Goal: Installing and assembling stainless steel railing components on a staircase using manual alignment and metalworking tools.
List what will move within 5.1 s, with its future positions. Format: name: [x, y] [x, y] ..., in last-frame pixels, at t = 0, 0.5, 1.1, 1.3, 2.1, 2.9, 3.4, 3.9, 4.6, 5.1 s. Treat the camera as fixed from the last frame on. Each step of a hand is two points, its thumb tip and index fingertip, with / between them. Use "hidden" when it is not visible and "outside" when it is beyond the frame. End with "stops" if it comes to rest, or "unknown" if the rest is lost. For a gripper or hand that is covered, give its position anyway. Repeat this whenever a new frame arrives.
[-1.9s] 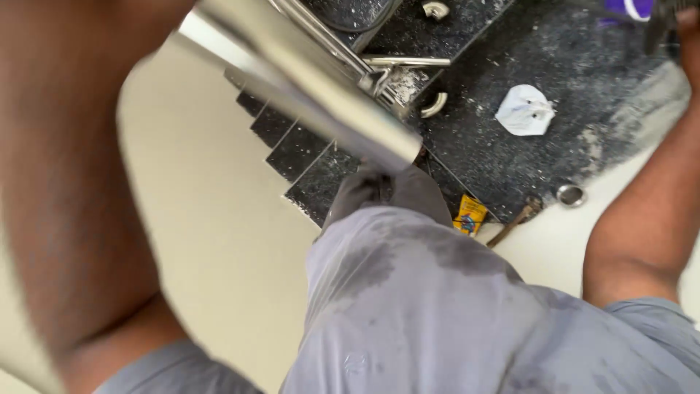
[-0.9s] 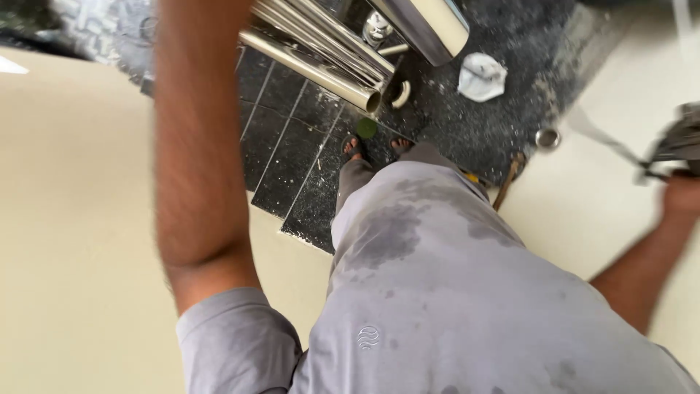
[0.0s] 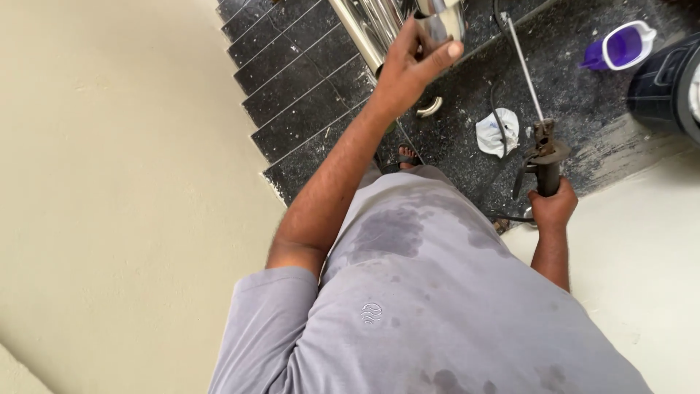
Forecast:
welding electrode holder with rod: [546, 162] [527, 169] [530, 164] [555, 174] [515, 21] outside outside outside outside outside
large stainless steel pipe elbow: [440, 24] [441, 33] [447, 29] [442, 29] [437, 23] [429, 18] [431, 19] [429, 18] [422, 33] [421, 30]
left hand: [455, 55]/[440, 32] [438, 32]/[435, 16] [435, 3]/[443, 11] [434, 1]/[435, 20] outside/[427, 8] [436, 65]/[413, 11] [435, 62]/[410, 15] [450, 46]/outside [430, 2]/outside outside/[421, 3]
right hand: [529, 191]/[546, 181] [522, 199]/[537, 186] [514, 198]/[528, 189] [517, 199]/[518, 181] [440, 58]/[470, 35] [437, 44]/[467, 9] [438, 42]/[469, 1] [439, 42]/outside [437, 40]/[464, 4] [433, 40]/[461, 5]

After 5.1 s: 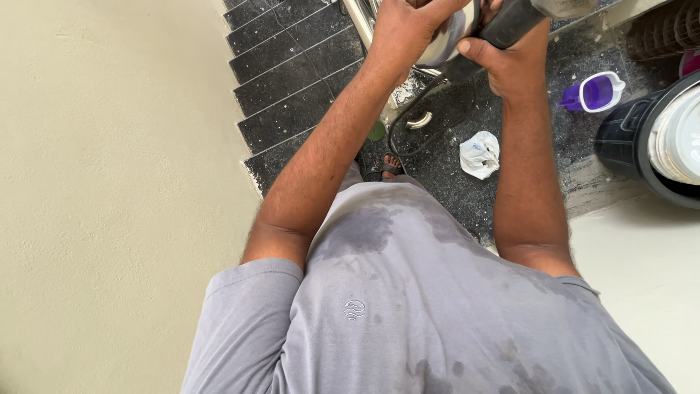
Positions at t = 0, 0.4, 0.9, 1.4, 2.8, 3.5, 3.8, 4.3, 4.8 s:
welding electrode holder with rod: [530, 13] [541, 5] [540, 5] outside [607, 98] [594, 241] [574, 286] [551, 293] [586, 283]
large stainless steel pipe elbow: [448, 35] [451, 28] [452, 26] [451, 24] [452, 24] [451, 28] [448, 29] [447, 34] [451, 76]
left hand: [459, 1]/[450, 10] [458, 76]/outside [465, 52]/outside [465, 49]/outside [466, 55]/outside [464, 55]/outside [464, 55]/outside [461, 59]/[419, 2] [460, 89]/[443, 36]
right hand: [459, 46]/[492, 17] [463, 44]/[501, 5] [461, 50]/[496, 7] [464, 46]/[495, 2] [572, 116]/[592, 89] [538, 256]/[601, 220] [522, 295]/[586, 264] [499, 303]/[569, 277] [533, 284]/[570, 267]

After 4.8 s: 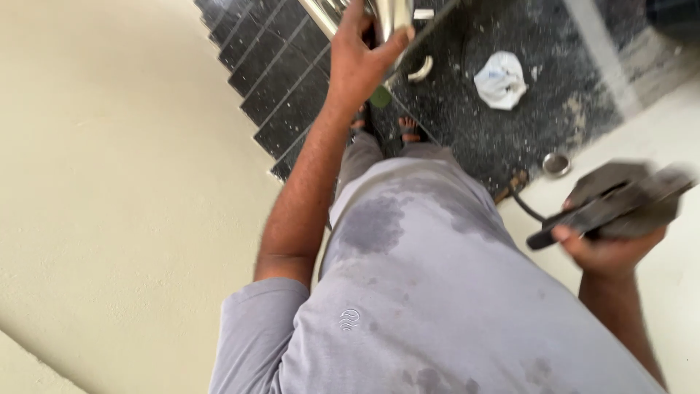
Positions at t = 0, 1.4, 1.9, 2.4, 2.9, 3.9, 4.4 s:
welding electrode holder with rod: [616, 205] [547, 165] [541, 178] [527, 140] [552, 161] [510, 169] [521, 182]
large stainless steel pipe elbow: [392, 22] hidden hidden outside [381, 73] [303, 40] [314, 61]
left hand: [405, 33]/outside outside [444, 27]/[438, 14] [495, 6]/outside [397, 86]/[375, 50] [331, 52]/[302, 22] [322, 46]/[308, 39]
right hand: [549, 223]/[594, 190] [512, 166]/[529, 160] [504, 176]/[524, 169] [492, 143]/[534, 131] [509, 166]/[564, 143] [473, 186]/[520, 155] [489, 207]/[510, 176]

